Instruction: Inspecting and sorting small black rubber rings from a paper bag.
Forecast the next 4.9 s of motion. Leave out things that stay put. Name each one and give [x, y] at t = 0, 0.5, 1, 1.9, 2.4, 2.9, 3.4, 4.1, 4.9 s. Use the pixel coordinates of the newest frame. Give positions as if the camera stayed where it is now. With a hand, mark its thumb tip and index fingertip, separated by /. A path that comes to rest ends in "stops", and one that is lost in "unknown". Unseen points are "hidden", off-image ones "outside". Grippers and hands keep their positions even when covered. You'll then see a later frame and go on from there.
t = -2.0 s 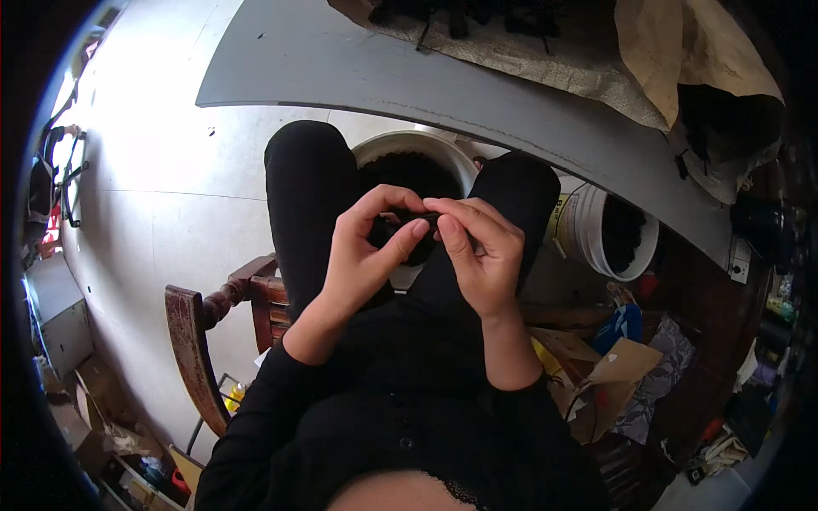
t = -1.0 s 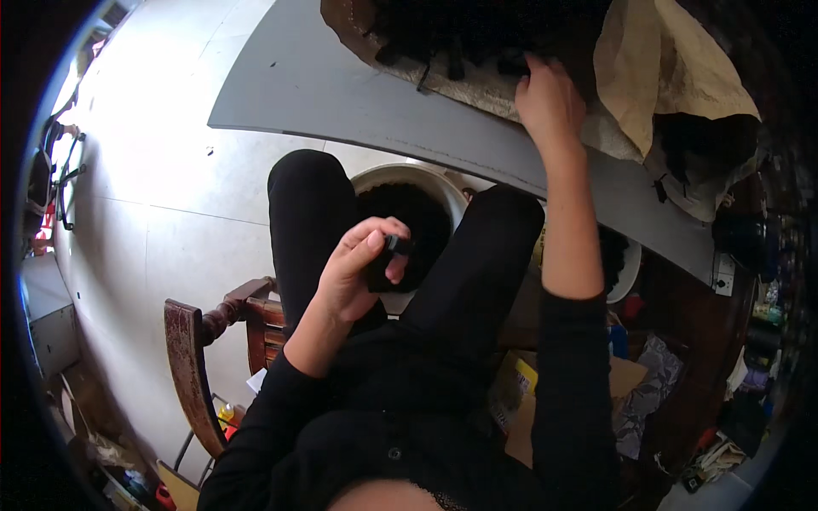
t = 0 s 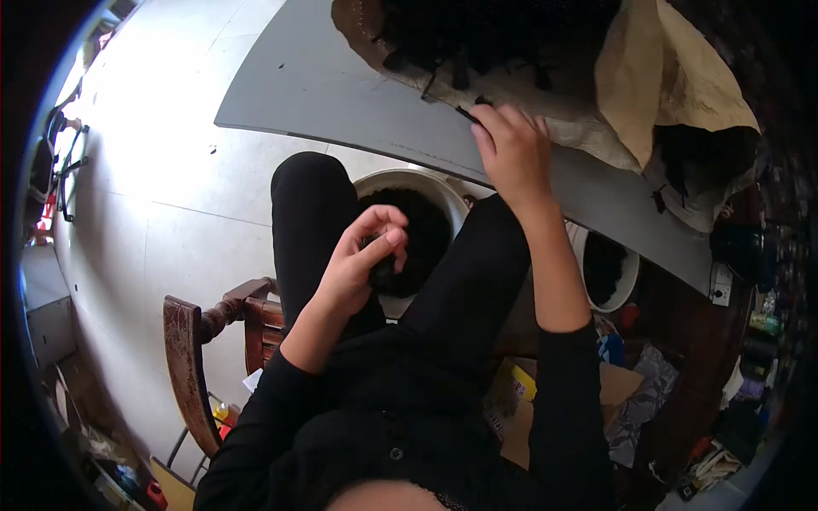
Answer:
black rubber piece: [476, 112] [417, 235] [421, 243] [417, 254] [421, 245] [400, 236] hidden hidden hidden
black rubber piece: [542, 77] [542, 77] [542, 77] [542, 77] [542, 77] [542, 77] [556, 83] [422, 257] [435, 332]
left hand: [399, 233]/[402, 222] [425, 248]/[425, 223] [414, 244]/[418, 242] [414, 267]/[396, 255] [423, 251]/[413, 241] [424, 242]/[416, 229] [404, 230]/[406, 202] [429, 277]/[409, 254] [430, 356]/[440, 317]
right hand: [479, 132]/[476, 115] [433, 220]/[414, 197] [431, 237]/[433, 222] [440, 240]/[426, 235] [429, 249]/[423, 234] [446, 169]/[451, 161] [537, 84]/[549, 79] [438, 249]/[432, 247] [454, 302]/[434, 311]

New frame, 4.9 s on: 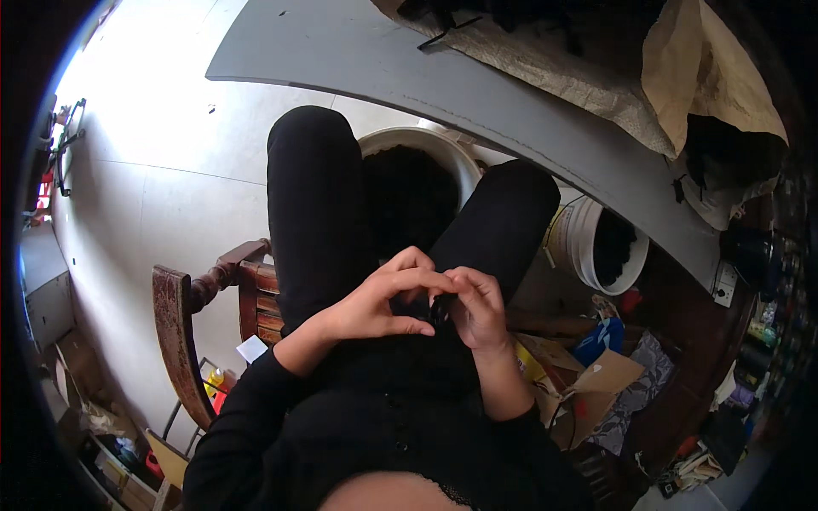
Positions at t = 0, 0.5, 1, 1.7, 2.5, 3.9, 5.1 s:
black rubber piece: [440, 307] [436, 276] [425, 253] [397, 250] hidden hidden hidden
black rubber piece with thin stem: [438, 37] [438, 37] [438, 37] [438, 37] [415, 232] [423, 237] [402, 217]
left hand: [432, 333]/[446, 290] [427, 290]/[422, 268] [428, 267]/[428, 242] [388, 234]/[397, 242] [421, 246]/[422, 219] [427, 253]/[411, 230] [384, 205]/[398, 203]
right hand: [462, 274]/[439, 283] [450, 271]/[446, 262] [443, 242]/[439, 243] [453, 59]/[473, 45] [438, 197]/[420, 233] [441, 236]/[423, 214] [561, 54]/[577, 42]

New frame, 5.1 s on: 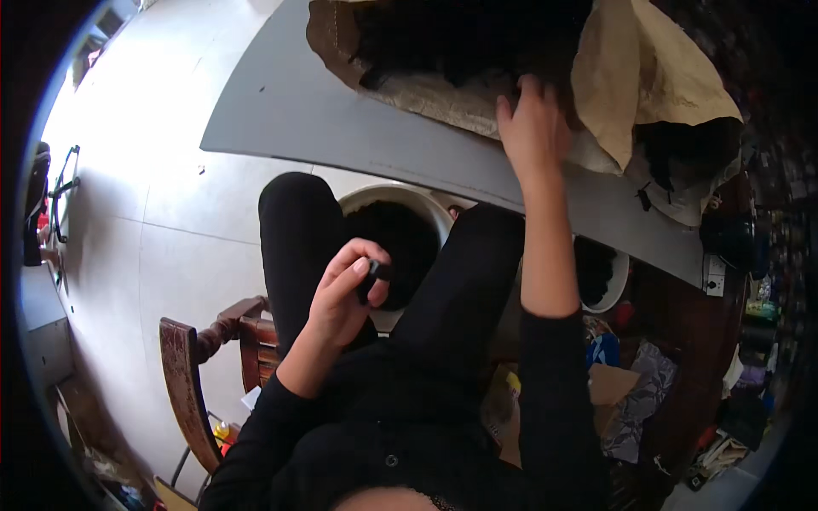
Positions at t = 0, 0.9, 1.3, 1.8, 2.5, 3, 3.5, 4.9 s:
black rubber piece: [514, 92] [411, 266] [412, 264] [409, 286] [410, 284] [412, 281] [390, 281] hidden
left hand: [363, 260]/[376, 258] [411, 294]/[389, 272] [411, 273]/[396, 266] [403, 288]/[394, 280] [421, 308]/[409, 270] [416, 288]/[422, 268] [393, 272]/[399, 277] [411, 256]/[415, 250]
right hand: [510, 99]/[524, 84] [435, 247]/[417, 241] [418, 270]/[412, 256] [411, 292]/[410, 275] [431, 269]/[419, 258] [432, 272]/[424, 265] [437, 141]/[429, 136] [418, 242]/[414, 263]

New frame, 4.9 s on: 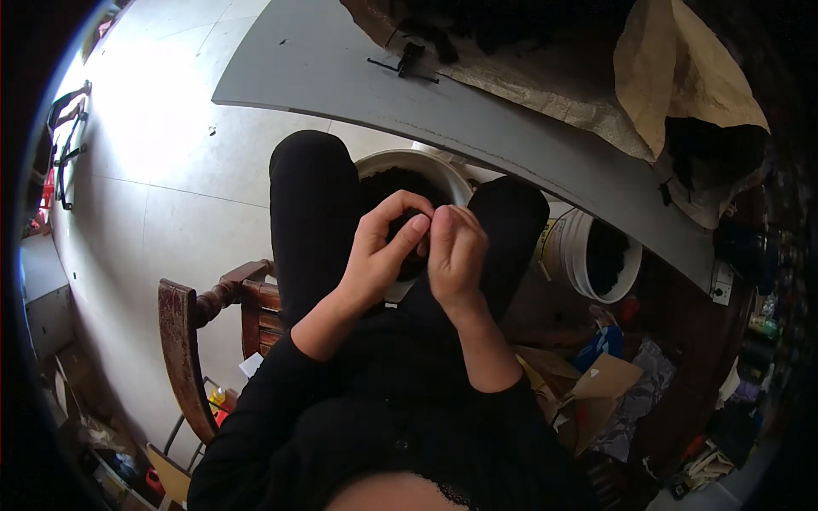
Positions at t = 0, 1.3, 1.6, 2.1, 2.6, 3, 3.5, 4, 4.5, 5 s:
black rubber piece with thin crossbar: [409, 60] [409, 60] [409, 60] [421, 61] [406, 216] [416, 225] [416, 216] [424, 228] [399, 200] hidden
black rubber piece: [444, 47] [444, 47] [444, 47] [444, 47] [444, 47] [444, 47] [444, 47] [444, 47] [444, 47] [440, 117]
left hand: [431, 221]/[435, 216] [434, 241]/[417, 233] [432, 245]/[416, 238] [384, 211]/[386, 176] [406, 231]/[411, 204] [409, 217]/[416, 213] [423, 227]/[420, 183] [423, 236]/[413, 225] [393, 208]/[389, 203] [363, 201]/[357, 187]
right hand: [440, 207]/[432, 230] [436, 235]/[430, 222] [435, 237]/[432, 224] [405, 79]/[400, 61] [430, 207]/[404, 189] [428, 208]/[420, 177] [428, 203]/[425, 205] [430, 228]/[421, 213] [421, 178]/[418, 163] [467, 114]/[460, 112]

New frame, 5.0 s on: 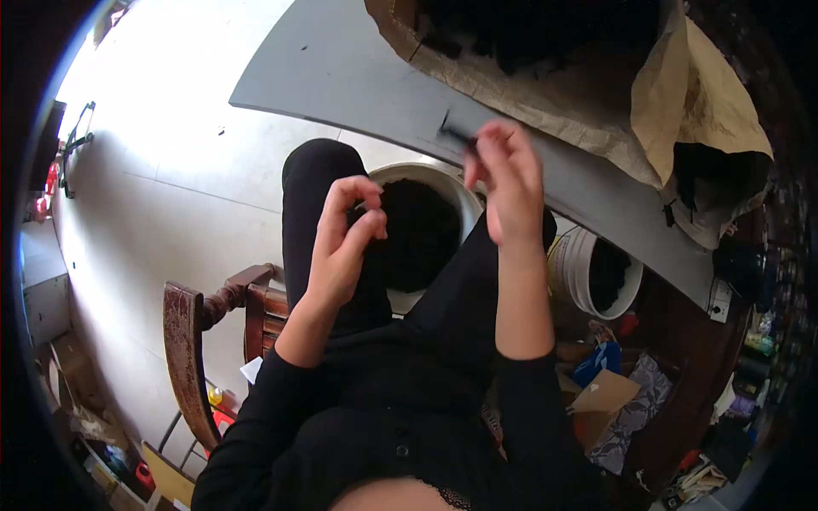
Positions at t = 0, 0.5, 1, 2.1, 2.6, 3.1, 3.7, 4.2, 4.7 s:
black rubber piece: [460, 135] [438, 243] [445, 251] [444, 246] [394, 250] hidden hidden hidden hidden
black rubber piece: [442, 46] [442, 46] [442, 46] [442, 46] [438, 47] [440, 216] [442, 238] [443, 251] [448, 263]
left hand: [381, 215]/[376, 200] [441, 259]/[421, 243] [449, 256]/[430, 249] [431, 248]/[436, 241] [388, 232]/[394, 245] [431, 238]/[410, 221] [441, 244]/[429, 237] [445, 257]/[429, 250] [447, 267]/[430, 261]
right hand: [486, 134]/[479, 131] [445, 237]/[438, 231] [454, 255]/[453, 243] [464, 238]/[454, 231] [446, 57]/[453, 43] [462, 195]/[443, 191] [451, 239]/[443, 226] [453, 250]/[447, 240] [455, 262]/[451, 252]

